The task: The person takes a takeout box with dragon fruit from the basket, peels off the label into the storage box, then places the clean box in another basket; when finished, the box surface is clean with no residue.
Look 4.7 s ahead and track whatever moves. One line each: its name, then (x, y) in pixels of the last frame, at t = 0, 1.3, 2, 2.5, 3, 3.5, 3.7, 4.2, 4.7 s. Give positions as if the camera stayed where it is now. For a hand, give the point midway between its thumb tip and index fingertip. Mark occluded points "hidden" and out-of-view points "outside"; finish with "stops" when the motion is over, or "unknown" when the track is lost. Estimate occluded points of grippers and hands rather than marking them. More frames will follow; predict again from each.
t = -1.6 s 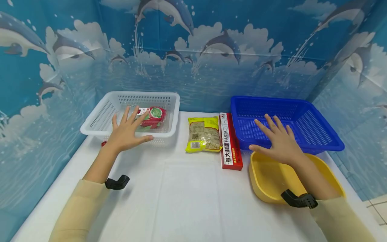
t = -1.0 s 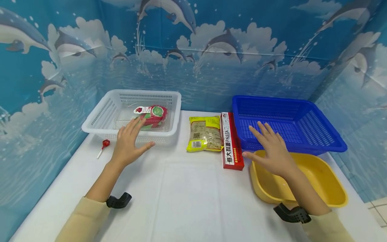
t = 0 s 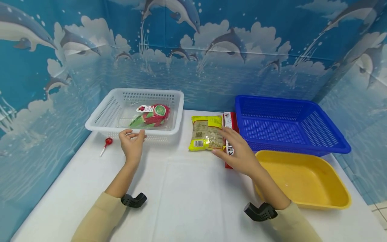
white and red fruit label sticker: (145, 109) (145, 109) (145, 109) (145, 109) (145, 109) (142, 108) (140, 109) (137, 109) (140, 107)
right hand: (221, 140) (180, 115) (171, 106) (171, 105) (172, 107) (171, 110) (173, 110) (168, 106) (165, 106)

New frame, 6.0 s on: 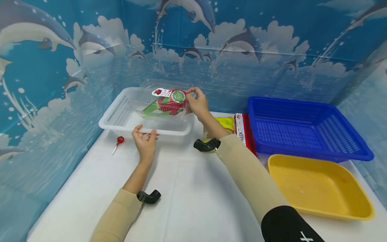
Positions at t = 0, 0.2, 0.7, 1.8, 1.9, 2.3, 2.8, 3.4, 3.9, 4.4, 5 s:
clear plastic takeout box with dragon fruit: (163, 103) (167, 102) (174, 101) (207, 109) (210, 110) (216, 117) (217, 130) (217, 152) (215, 167) (214, 171) (213, 174)
white and red fruit label sticker: (161, 92) (165, 91) (174, 90) (208, 100) (211, 101) (216, 107) (216, 122) (216, 145) (214, 159) (213, 164) (212, 167)
right hand: (193, 94) (197, 92) (208, 92) (247, 102) (249, 103) (257, 109) (258, 124) (259, 147) (256, 161) (253, 166) (251, 169)

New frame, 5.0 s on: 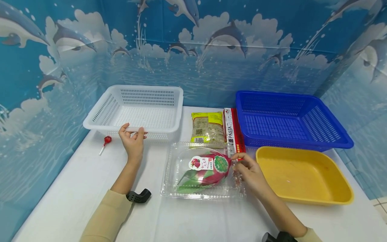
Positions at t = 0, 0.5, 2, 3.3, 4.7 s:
left hand: (142, 125) (142, 125) (171, 145) (178, 158) (178, 158)
right hand: (239, 163) (239, 163) (236, 160) (218, 161) (214, 158)

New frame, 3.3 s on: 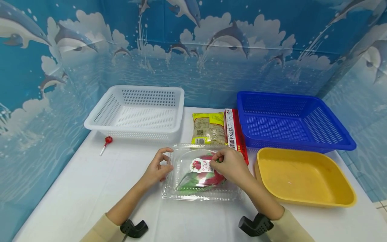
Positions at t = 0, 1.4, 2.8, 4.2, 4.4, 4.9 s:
white and red fruit label sticker: (202, 165) (201, 166) (224, 159) (260, 164) (267, 165) (279, 169)
right hand: (219, 163) (215, 160) (240, 152) (275, 156) (282, 156) (296, 161)

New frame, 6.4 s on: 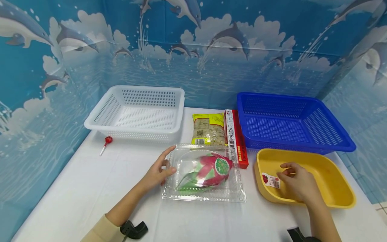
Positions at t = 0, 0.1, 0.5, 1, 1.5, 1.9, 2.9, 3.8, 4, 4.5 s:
clear plastic takeout box with dragon fruit: (204, 173) (204, 173) (204, 173) (204, 173) (202, 171) (202, 165) (219, 133) (250, 118) (257, 115) (275, 105)
left hand: (182, 157) (182, 159) (181, 167) (179, 168) (178, 166) (174, 160) (190, 128) (220, 108) (226, 104) (242, 94)
right hand: (286, 170) (287, 169) (289, 168) (292, 163) (297, 150) (297, 145) (301, 142) stops

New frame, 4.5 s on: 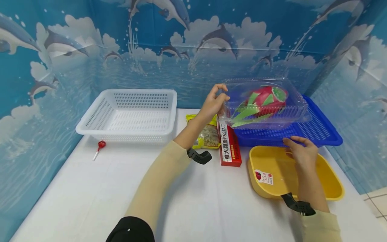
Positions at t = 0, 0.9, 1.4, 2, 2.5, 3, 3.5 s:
clear plastic takeout box with dragon fruit: (263, 104) (279, 112) (272, 117) (270, 121) (272, 120) stops
left hand: (232, 94) (255, 99) (256, 105) (259, 110) (261, 105) (259, 105) (259, 107)

